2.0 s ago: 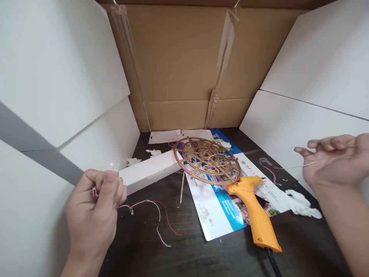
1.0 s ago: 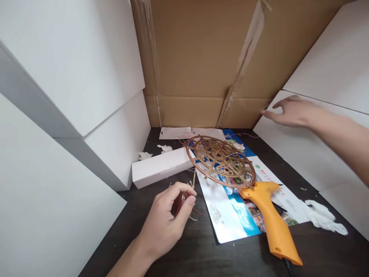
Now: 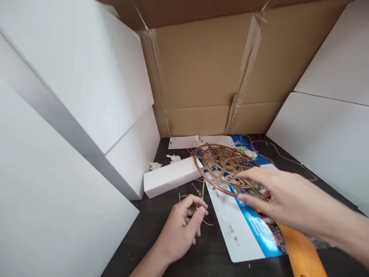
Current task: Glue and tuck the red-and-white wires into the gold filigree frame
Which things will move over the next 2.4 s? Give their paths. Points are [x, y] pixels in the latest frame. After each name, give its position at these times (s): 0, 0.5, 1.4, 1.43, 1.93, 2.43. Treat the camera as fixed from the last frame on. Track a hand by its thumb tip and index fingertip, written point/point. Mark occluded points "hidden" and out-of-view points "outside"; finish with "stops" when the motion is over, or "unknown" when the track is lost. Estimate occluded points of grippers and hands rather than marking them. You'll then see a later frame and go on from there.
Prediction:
gold filigree round frame: [229, 167] [235, 167] [207, 170] [207, 170] [229, 181] [202, 170]
red-and-white wire with small LEDs: [197, 206] [200, 218] hidden hidden hidden [255, 202]
left hand: [205, 205]/[205, 210] [202, 204]/[209, 204] [188, 199]/[203, 189] [187, 199]/[203, 188] [201, 220]/[220, 204] [191, 200]/[200, 184]
right hand: [240, 190]/[238, 176] [242, 187]/[225, 172] [238, 274]/[219, 274] [238, 274]/[219, 274] [211, 242]/[197, 218] [271, 200]/[268, 220]

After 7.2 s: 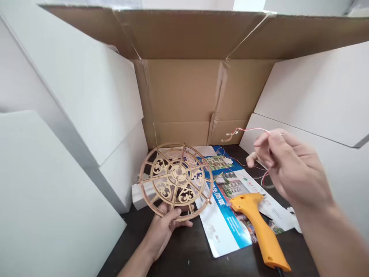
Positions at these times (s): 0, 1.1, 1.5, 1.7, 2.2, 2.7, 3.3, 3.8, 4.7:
gold filigree round frame: [178, 176] [183, 176] [184, 179] [189, 180] [191, 180] [198, 185] [198, 184] [199, 186] [193, 179]
red-and-white wire with small LEDs: [257, 132] [213, 170] [204, 181] [203, 186] [204, 189] [199, 234] outside outside [221, 246]
left hand: [182, 207]/[180, 189] [193, 233]/[187, 190] [194, 223]/[192, 195] [196, 225]/[196, 204] [196, 225]/[193, 193] [201, 226]/[199, 198] [204, 225]/[205, 222] [209, 233]/[202, 203] [193, 226]/[197, 203]
right hand: [272, 133]/[259, 144] [211, 172]/[198, 158] [199, 182]/[189, 167] [195, 186]/[187, 169] [200, 190]/[200, 186] [201, 250]/[199, 216] [215, 240]/[213, 249] [206, 234]/[210, 242] [224, 217]/[222, 221]

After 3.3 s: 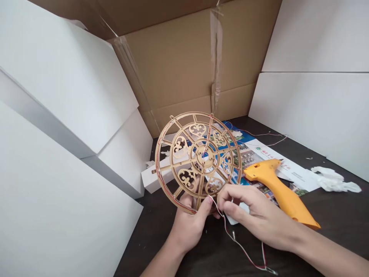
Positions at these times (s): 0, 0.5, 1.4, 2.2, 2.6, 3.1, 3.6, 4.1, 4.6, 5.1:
gold filigree round frame: [202, 158] [203, 160] [195, 153] [172, 152] [169, 150] [182, 154] [189, 161] [194, 161] [192, 161] [178, 152]
yellow hot glue gun: [278, 189] [278, 189] [278, 189] [278, 189] [278, 189] [275, 188] [285, 171] [279, 176] [293, 177] [266, 196]
red-and-white wire with small LEDs: [235, 240] [236, 244] [232, 212] [243, 126] [240, 139] hidden hidden hidden hidden hidden
left hand: [214, 196]/[215, 194] [220, 203]/[210, 177] [201, 198]/[203, 176] [190, 184]/[196, 179] [195, 186]/[198, 180] [200, 190]/[205, 182] [205, 187]/[205, 185] [167, 172]/[190, 171] [190, 183]/[193, 176] [194, 185]/[187, 166]
right hand: [224, 206]/[225, 217] [216, 204]/[222, 211] [233, 185]/[232, 189] [250, 88]/[251, 96] [234, 123]/[240, 128] [257, 183]/[269, 157] [268, 164]/[278, 140] [257, 170]/[262, 147] [286, 166]/[258, 164] [252, 187]/[235, 186]

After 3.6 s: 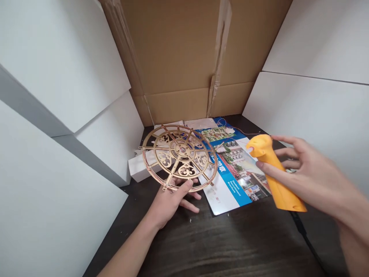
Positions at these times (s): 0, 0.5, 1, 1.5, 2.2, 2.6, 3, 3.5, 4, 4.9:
gold filigree round frame: [180, 152] [186, 152] [184, 153] [170, 142] [161, 137] [161, 138] [161, 138] [164, 139] [162, 139] [166, 140]
yellow hot glue gun: [273, 169] [270, 173] [292, 174] [256, 191] [247, 194] [247, 192] [244, 192] [246, 191] [253, 178] [249, 203]
left hand: [194, 179]/[194, 177] [156, 162]/[181, 163] [179, 174]/[184, 168] [183, 176]/[178, 158] [179, 171]/[176, 154] [179, 172]/[181, 161] [184, 175]/[184, 165] [184, 177]/[181, 161] [179, 176]/[172, 154] [184, 188]/[180, 158]
right hand: [257, 162]/[269, 140] [247, 166]/[254, 146] [277, 164]/[249, 161] [240, 182]/[224, 180] [229, 186]/[219, 193] [232, 178]/[221, 189] [228, 179]/[219, 188] [230, 182]/[218, 186] [241, 161]/[230, 162] [247, 166]/[260, 166]

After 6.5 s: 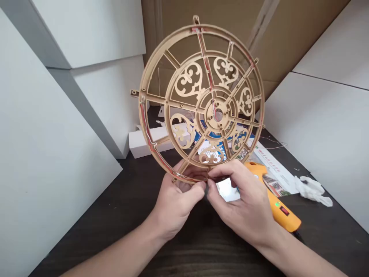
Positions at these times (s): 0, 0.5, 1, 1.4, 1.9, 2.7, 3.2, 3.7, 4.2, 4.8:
gold filigree round frame: [210, 110] [205, 116] [205, 117] [207, 121] [206, 126] [223, 131] [227, 130] [229, 127] stops
left hand: [214, 186]/[210, 153] [209, 185]/[208, 155] [209, 186]/[210, 159] [207, 183]/[211, 166] [210, 187]/[208, 166] [208, 184]/[208, 166] [209, 184]/[207, 165] [211, 181]/[208, 165] [209, 183]/[210, 167] [208, 179]/[211, 166]
right hand: [212, 180]/[211, 179] [210, 183]/[209, 180] [209, 182]/[207, 177] [213, 182]/[209, 178] [213, 184]/[208, 180] [214, 184]/[208, 178] [212, 184]/[207, 182] stops

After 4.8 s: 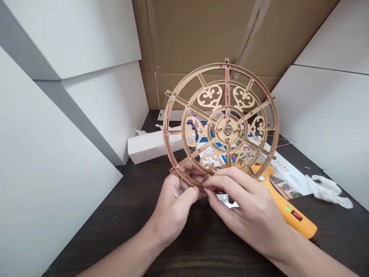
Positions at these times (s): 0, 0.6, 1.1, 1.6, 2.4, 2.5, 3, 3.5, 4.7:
gold filigree round frame: [225, 128] [221, 129] [214, 127] [194, 115] [181, 114] [181, 114] [186, 118] [190, 122] [187, 118]
yellow hot glue gun: [281, 202] [281, 202] [281, 202] [266, 188] [280, 181] [264, 186] [259, 186] [254, 198] [247, 194]
left hand: [207, 185]/[210, 169] [205, 183]/[210, 161] [198, 175]/[204, 156] [191, 163]/[189, 152] [180, 155]/[166, 140] [179, 154]/[165, 139] [179, 157]/[166, 139] [181, 155]/[170, 138] [187, 155]/[175, 135]
right hand: [213, 189]/[207, 188] [213, 190]/[205, 189] [243, 168]/[239, 163] [251, 178]/[278, 191] [268, 181]/[246, 184] [258, 194]/[235, 188] [268, 196]/[236, 179] [249, 199]/[228, 195] [239, 188]/[227, 196]

